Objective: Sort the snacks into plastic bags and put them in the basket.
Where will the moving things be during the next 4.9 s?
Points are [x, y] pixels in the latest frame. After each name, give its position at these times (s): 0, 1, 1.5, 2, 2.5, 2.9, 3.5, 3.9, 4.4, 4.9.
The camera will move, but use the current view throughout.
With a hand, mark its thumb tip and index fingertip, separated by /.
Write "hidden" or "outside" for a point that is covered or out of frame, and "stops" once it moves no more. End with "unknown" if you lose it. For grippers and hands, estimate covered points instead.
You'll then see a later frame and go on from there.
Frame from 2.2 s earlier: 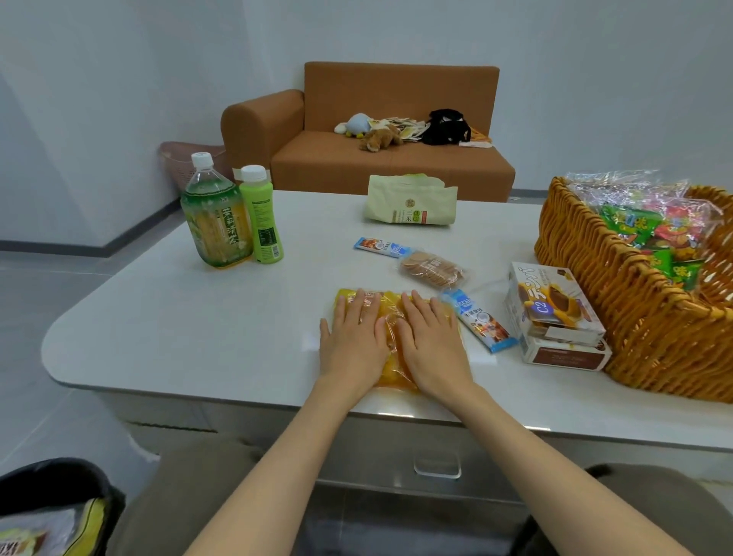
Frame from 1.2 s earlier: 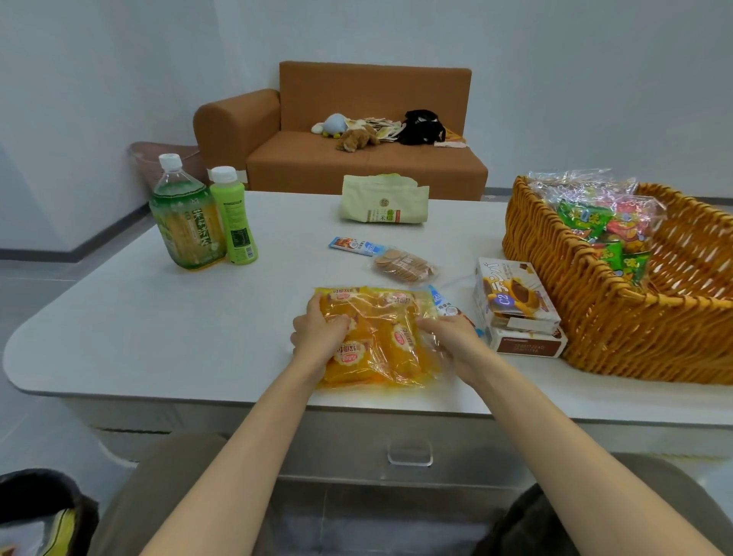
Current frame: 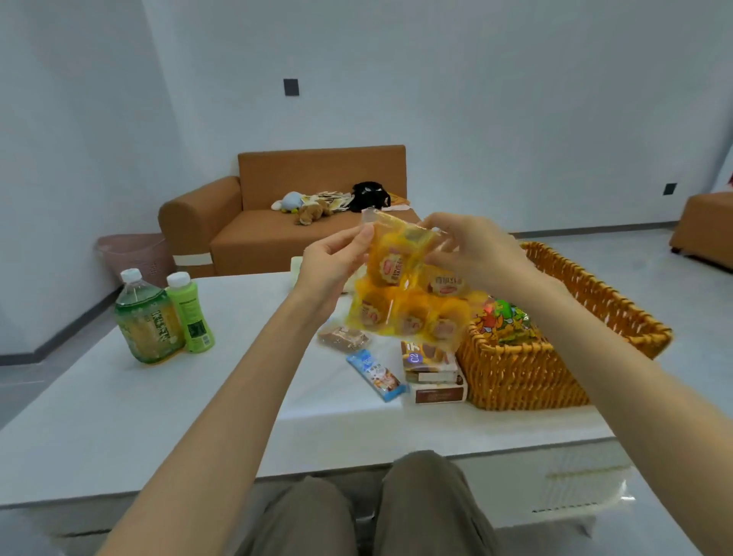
clear bag of yellow snacks: [412, 284] [516, 265] [522, 262] [496, 307] [487, 303] [485, 300] [491, 297] stops
blue snack bar: [376, 375] [376, 375] [376, 375] [376, 375] [376, 375] [376, 375] [376, 375] [376, 375] [362, 367] [315, 379]
left hand: [370, 233]/[376, 230] [498, 218]/[498, 214] [494, 217]/[495, 211] [452, 265]/[449, 260] [445, 267]/[440, 266] [449, 265]/[442, 250] [401, 276]/[398, 259] [316, 325]/[314, 304] [278, 382]/[276, 357] [280, 387]/[294, 348]
right hand: [423, 251]/[413, 230] [554, 228]/[529, 212] [535, 217]/[526, 209] [499, 271]/[481, 251] [466, 326]/[462, 271] [467, 325]/[469, 271] [466, 278]/[458, 253] [390, 343]/[380, 314] [355, 393]/[363, 368] [327, 387]/[320, 369]

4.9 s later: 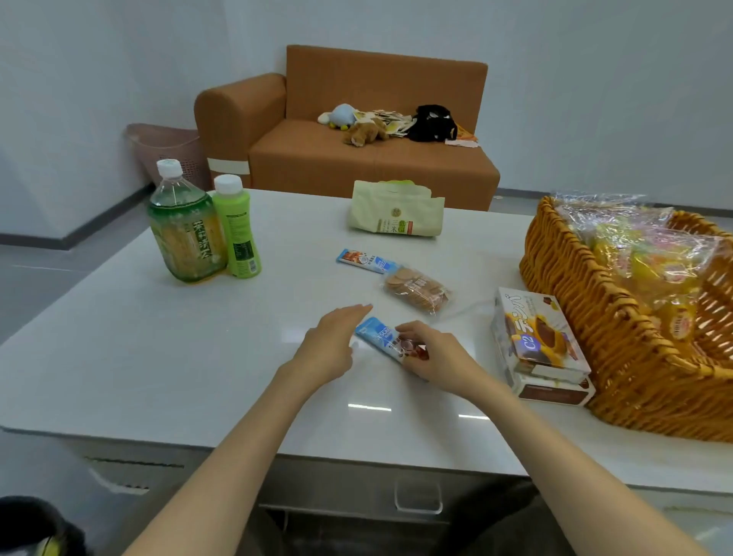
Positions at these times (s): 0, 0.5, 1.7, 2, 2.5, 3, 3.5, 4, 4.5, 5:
blue snack bar: [389, 340] [404, 346] [342, 319] [344, 328] [355, 328] [363, 297] [526, 264] [651, 221] [681, 234] [714, 244]
blue snack bar: [368, 261] [368, 261] [344, 301] [347, 313] [359, 314] [369, 289] [528, 256] [653, 216] [684, 229] [718, 239]
clear pack of brown biscuits: [417, 289] [407, 283] [417, 302] [417, 302] [431, 311] [462, 287] outside outside [712, 336] [712, 336]
left hand: [348, 343]/[369, 298] [384, 352]/[399, 322] [322, 319]/[316, 303] [332, 328]/[336, 298] [348, 330]/[344, 317] [371, 293]/[351, 295] [532, 240]/[512, 249] [652, 203]/[630, 203] [685, 225]/[658, 219] [715, 239]/[670, 238]
right hand: [405, 354]/[396, 329] [399, 297]/[393, 275] [355, 293]/[349, 301] [349, 322]/[344, 319] [411, 309]/[437, 305] [443, 271]/[465, 269] [699, 214]/[695, 200] [671, 316]/[646, 299] [661, 258]/[650, 256] [717, 230]/[696, 225]

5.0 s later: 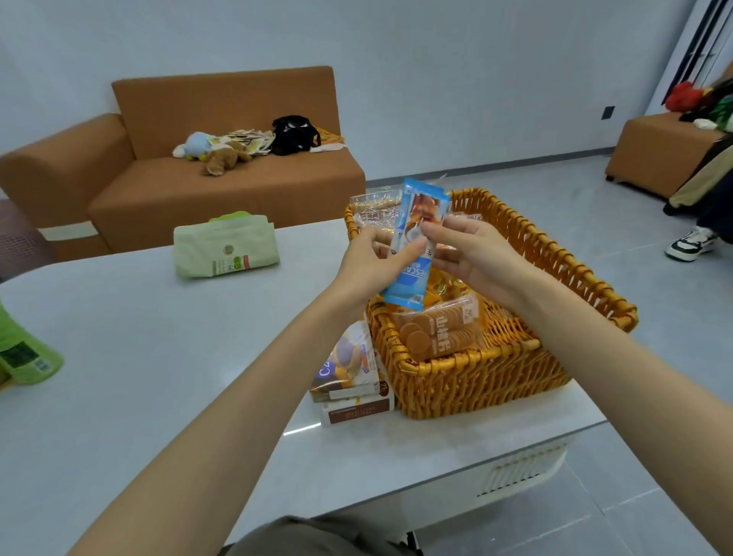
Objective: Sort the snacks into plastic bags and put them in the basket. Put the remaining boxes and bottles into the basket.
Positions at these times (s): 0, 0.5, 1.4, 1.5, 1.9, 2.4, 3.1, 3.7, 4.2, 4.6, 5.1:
blue snack bar: [415, 244] [444, 322] [443, 345] stops
blue snack bar: [418, 238] [446, 318] [440, 337] stops
pair of white biscuit boxes: [350, 371] [350, 371] [350, 371] [350, 371] [350, 371] [350, 371] [350, 371] [336, 354] [330, 358] [276, 389] [256, 377]
left hand: [422, 237]/[401, 240] [382, 274]/[365, 252] [354, 277]/[342, 257] [333, 284]/[324, 261] [342, 279]/[335, 257] [369, 277]/[363, 255] [287, 337]/[276, 313] [316, 362]/[328, 364] [310, 363]/[323, 367] [251, 394]/[258, 401] [228, 379]/[234, 366]
right hand: [422, 227]/[411, 226] [428, 317]/[418, 318] [416, 312]/[410, 309] [411, 321]/[402, 317] [410, 336]/[404, 328] [415, 343]/[411, 336] [328, 354]/[319, 320] [330, 374]/[340, 332] [330, 384]/[337, 342] [287, 405]/[279, 386] [259, 374]/[257, 373]

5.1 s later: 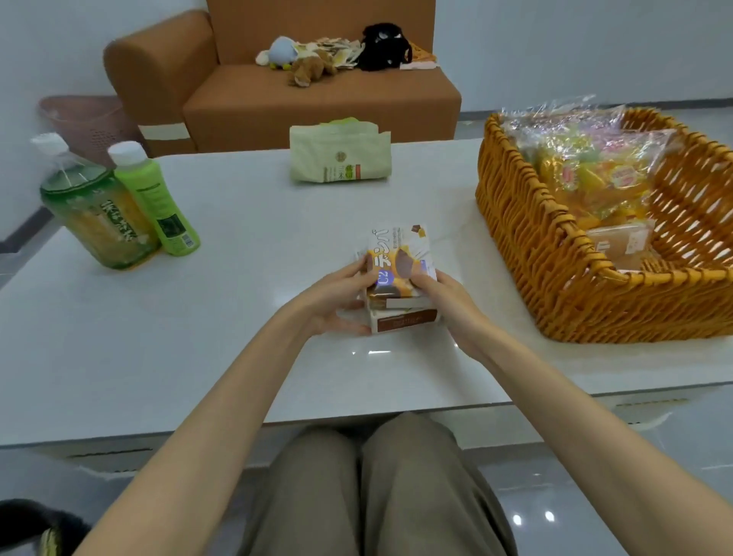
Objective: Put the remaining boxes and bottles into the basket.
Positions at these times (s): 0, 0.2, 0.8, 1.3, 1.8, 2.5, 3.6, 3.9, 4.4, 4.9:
pair of white biscuit boxes: [400, 275] [382, 244] [394, 113] outside outside outside [706, 235] [710, 227] [706, 238] [717, 202]
left hand: [382, 270]/[383, 260] [366, 244]/[364, 230] [379, 124]/[360, 112] outside outside [701, 180]/[655, 199] [709, 254]/[654, 265] [688, 257]/[655, 267] [718, 256]/[646, 278] outside/[674, 238]
right hand: [407, 271]/[398, 272] [394, 246]/[385, 245] [411, 145]/[402, 137] outside outside [725, 208]/[731, 200] [707, 244]/[684, 245] [723, 230]/[714, 227] [716, 246]/[652, 220] [708, 201]/[677, 190]

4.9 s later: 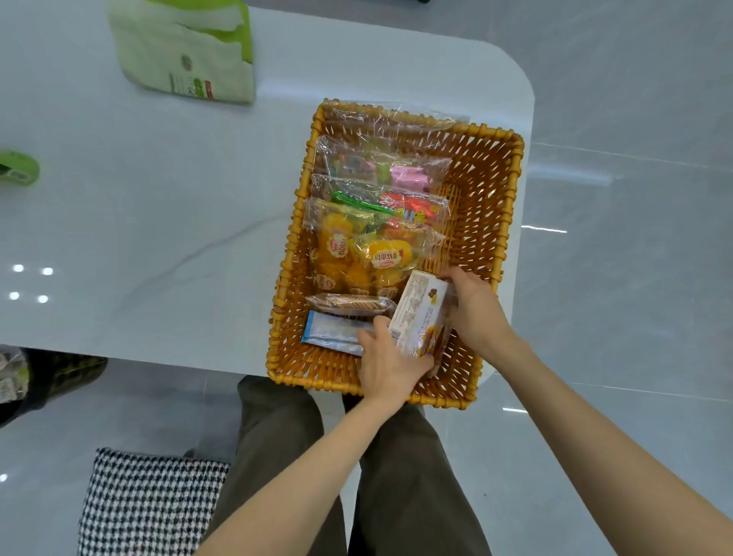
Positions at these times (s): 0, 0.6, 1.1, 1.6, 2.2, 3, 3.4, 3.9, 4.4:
green snack pouch: [184, 49] [184, 49] [184, 49] [184, 49] [184, 49] [184, 49] [184, 49] [183, 43] [173, 129]
left hand: [434, 352]/[392, 322] [442, 353]/[393, 325] [431, 343]/[417, 317] [413, 336]/[399, 310] [404, 320]/[398, 296] [55, 175]/[61, 150] [36, 69]/[27, 49] [124, 64]/[125, 49] [124, 151]/[129, 165]
right hand: [441, 300]/[438, 274] [424, 296]/[436, 278] [441, 295]/[438, 267] [448, 301]/[447, 261] [447, 292]/[438, 270] [189, 178]/[180, 128] [173, 80]/[177, 22] [210, 88]/[228, 49] [229, 181]/[209, 124]

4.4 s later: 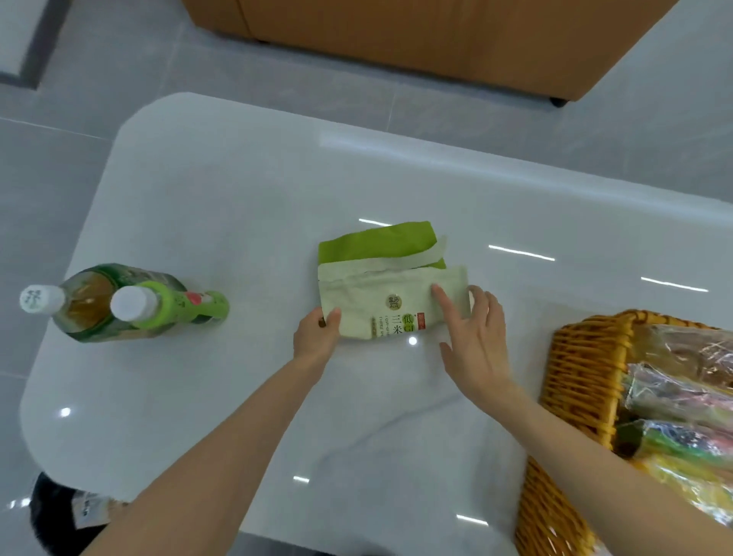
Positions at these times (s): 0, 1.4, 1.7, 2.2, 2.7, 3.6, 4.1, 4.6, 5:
green snack pouch: [389, 284] outside outside outside outside outside outside outside outside
right hand: [451, 352]/[440, 289] outside outside outside outside outside outside outside outside

